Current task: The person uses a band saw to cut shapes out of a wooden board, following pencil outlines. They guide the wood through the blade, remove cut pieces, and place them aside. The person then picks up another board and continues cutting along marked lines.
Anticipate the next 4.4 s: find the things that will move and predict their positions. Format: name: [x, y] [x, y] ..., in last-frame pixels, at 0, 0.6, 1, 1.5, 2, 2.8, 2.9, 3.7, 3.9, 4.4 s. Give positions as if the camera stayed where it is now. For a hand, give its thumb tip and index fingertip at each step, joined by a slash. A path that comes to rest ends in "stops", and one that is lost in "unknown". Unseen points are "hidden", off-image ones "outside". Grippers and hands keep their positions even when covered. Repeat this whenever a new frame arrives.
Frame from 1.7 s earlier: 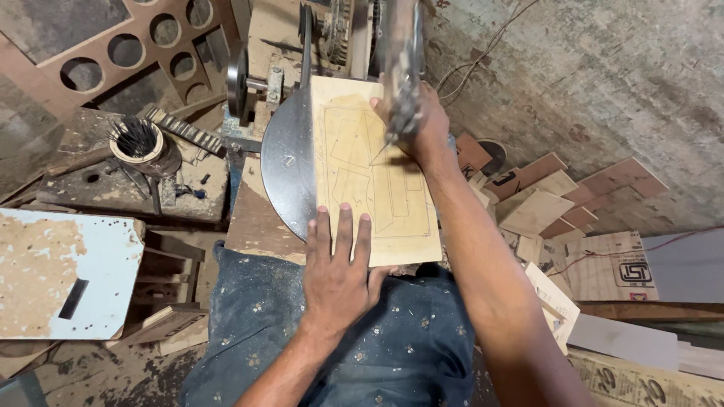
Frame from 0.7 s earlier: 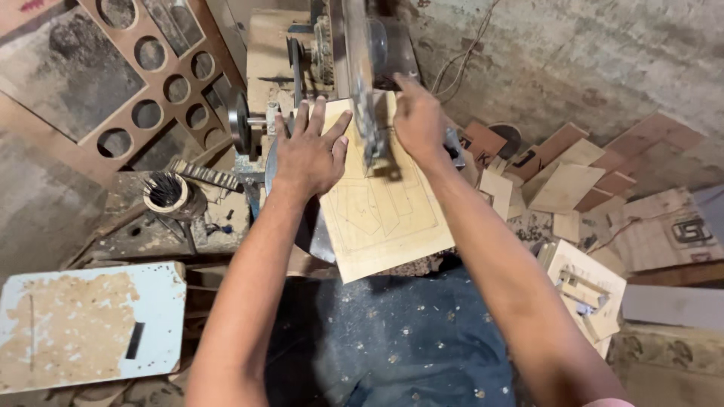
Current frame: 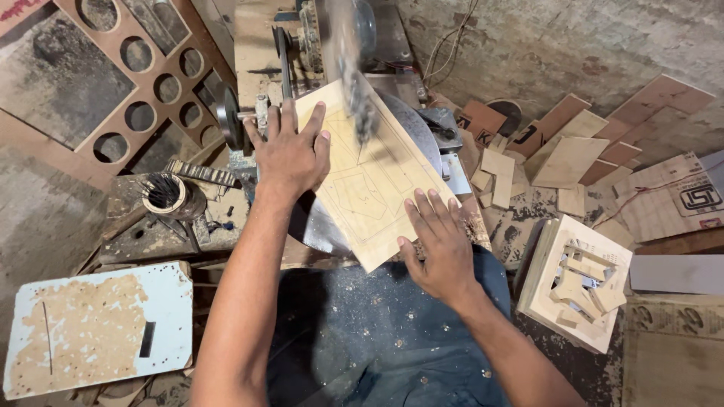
wooden board with yellow traced pattern: [369, 175] [361, 166] [344, 160] [342, 161] [341, 158] [341, 156] [340, 154] [339, 149] [339, 147] [335, 143]
left hand: [322, 136]/[318, 106] [304, 150]/[294, 122] [325, 207]/[278, 179] [360, 220]/[305, 169] [360, 215]/[305, 165] [358, 206]/[304, 158] [359, 205]/[304, 158] [358, 199]/[304, 153] [359, 196]/[305, 151] [359, 190]/[307, 146]
right hand: [403, 239]/[410, 203] [410, 211]/[420, 177] [397, 165]/[404, 128] [401, 161]/[402, 121] [401, 160]/[402, 116] [399, 152]/[401, 109] [401, 156]/[400, 109] [397, 146]/[400, 103] [400, 143]/[398, 101] [397, 135]/[400, 95]

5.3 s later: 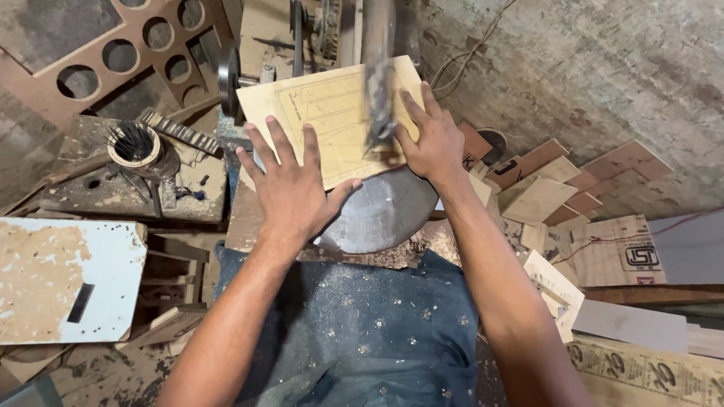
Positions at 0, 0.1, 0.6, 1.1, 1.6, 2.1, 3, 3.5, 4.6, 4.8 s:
wooden board with yellow traced pattern: [335, 125] [335, 125] [336, 121] [344, 121] [347, 126] [342, 126] [324, 135] [314, 167] [310, 161] [311, 159]
left hand: [357, 180]/[305, 126] [357, 178]/[305, 125] [357, 176]/[306, 125] [357, 188]/[299, 116] [298, 132]/[283, 91] [290, 141]/[283, 95] [283, 185]/[258, 136] [328, 273]/[279, 212] [326, 269]/[350, 185] [327, 267]/[349, 182]
right hand: [397, 129]/[404, 91] [399, 131]/[403, 99] [410, 142]/[417, 112] [363, 197]/[370, 164] [375, 194]/[377, 164] [377, 192]/[371, 170] [360, 187]/[374, 170] [375, 176]/[371, 154] stops

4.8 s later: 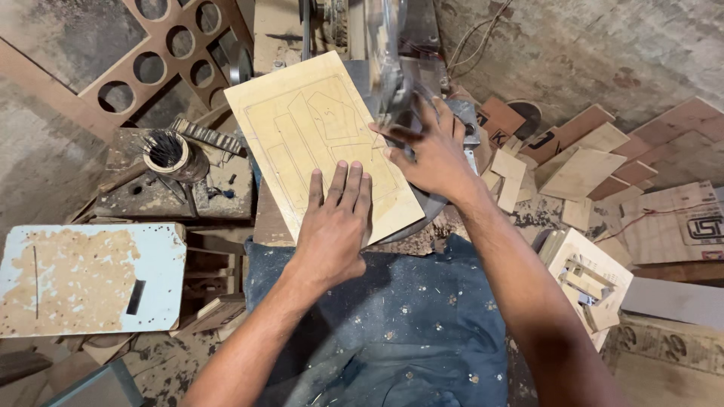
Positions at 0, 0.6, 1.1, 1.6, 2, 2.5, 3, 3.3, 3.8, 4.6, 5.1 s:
wooden board with yellow traced pattern: [324, 153] [322, 146] [324, 142] [328, 136] [331, 137] [326, 139] [319, 138] [324, 142] [321, 146] [346, 106] [364, 111]
left hand: [347, 258]/[362, 173] [368, 262]/[365, 167] [388, 242]/[362, 164] [392, 232]/[365, 159] [391, 228]/[367, 159] [391, 230]/[363, 159] [378, 236]/[355, 166] [343, 199]/[322, 148] [267, 225]/[278, 225] [370, 211]/[361, 173] [218, 219]/[169, 218]
right hand: [389, 159]/[385, 136] [396, 152]/[398, 133] [399, 151]/[399, 127] [407, 147]/[419, 115] [525, 99]/[515, 88] [449, 190]/[453, 152] [503, 196]/[447, 188] [498, 210]/[480, 207] [423, 206]/[427, 176] [420, 209]/[417, 178] [432, 197]/[426, 173]

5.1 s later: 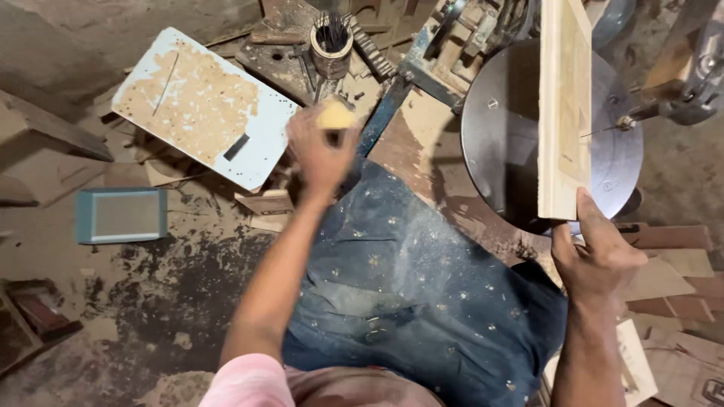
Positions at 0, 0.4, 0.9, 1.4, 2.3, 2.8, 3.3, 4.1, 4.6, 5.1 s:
wooden board with yellow traced pattern: [566, 102] [535, 109] [507, 114] [572, 118] [573, 117] [567, 118] [568, 117] [571, 111] stops
small tapered wooden cutout: [335, 115] [250, 150] [258, 150] stops
left hand: [362, 122]/[326, 96] [276, 151]/[225, 124] [458, 219]/[464, 177] [501, 203]/[510, 129] [499, 196]/[515, 125] [499, 195]/[511, 127] [496, 192]/[518, 120] [503, 188]/[525, 111] [505, 185]/[528, 107] [506, 177]/[525, 105]
right hand: [571, 214]/[587, 190] [543, 224]/[560, 197] [532, 222]/[554, 213] [518, 241]/[524, 240] [544, 217]/[574, 196] [603, 208]/[606, 204] [527, 192]/[559, 163] [512, 195]/[555, 160] [511, 191]/[556, 157] [512, 188]/[557, 152]

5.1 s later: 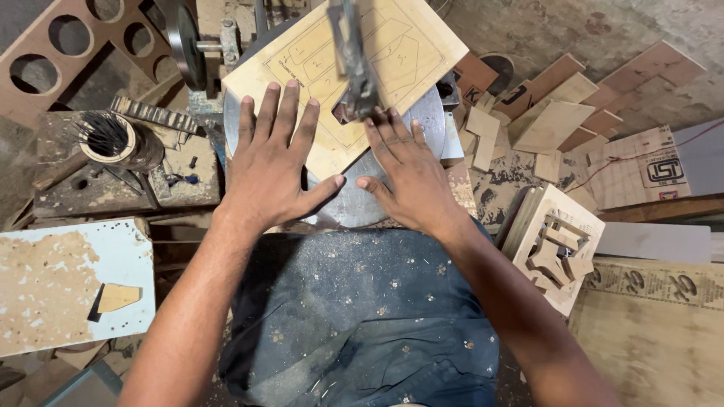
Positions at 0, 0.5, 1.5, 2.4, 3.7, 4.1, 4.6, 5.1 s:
wooden board with yellow traced pattern: [344, 75] [343, 71] [340, 65] [338, 56] [310, 55] [285, 72] [287, 66] [287, 66]
left hand: [341, 176]/[308, 99] [341, 173]/[309, 98] [342, 165]/[310, 90] [339, 154]/[311, 81] [358, 169]/[291, 99] [364, 174]/[297, 124] [344, 169]/[281, 103] [343, 164]/[279, 99]
right hand: [356, 180]/[370, 119] [357, 178]/[371, 118] [357, 171]/[371, 108] [354, 161]/[371, 100] [356, 143]/[365, 96] [359, 138]/[357, 112] [362, 133]/[356, 103] [365, 129]/[359, 101]

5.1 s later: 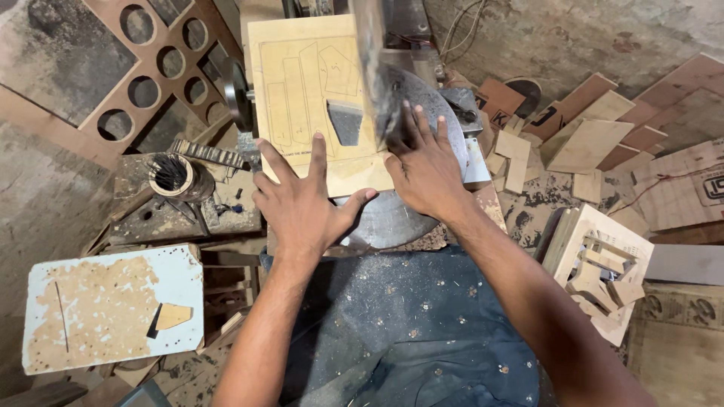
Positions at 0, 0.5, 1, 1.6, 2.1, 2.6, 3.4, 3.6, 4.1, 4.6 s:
wooden board with yellow traced pattern: [321, 107] [316, 111] [311, 113] [302, 130] [300, 192] [316, 215] [314, 214] [314, 212] [305, 204] [301, 130]
left hand: [372, 190]/[315, 136] [360, 195]/[304, 152] [281, 177]/[257, 154] [289, 203]/[276, 187] [369, 254]/[368, 253] [399, 252]/[398, 245] [399, 247]/[396, 238] [399, 246]/[399, 238] [372, 254]/[368, 247] [280, 196]/[261, 172]
right hand: [391, 158]/[386, 133] [389, 165]/[390, 139] [388, 162]/[390, 136] [391, 161]/[390, 139] [392, 145]/[394, 136] [391, 140]/[393, 132] [388, 136]/[388, 128] [387, 134]/[389, 121] [388, 144]/[385, 129] [383, 162]/[375, 142]

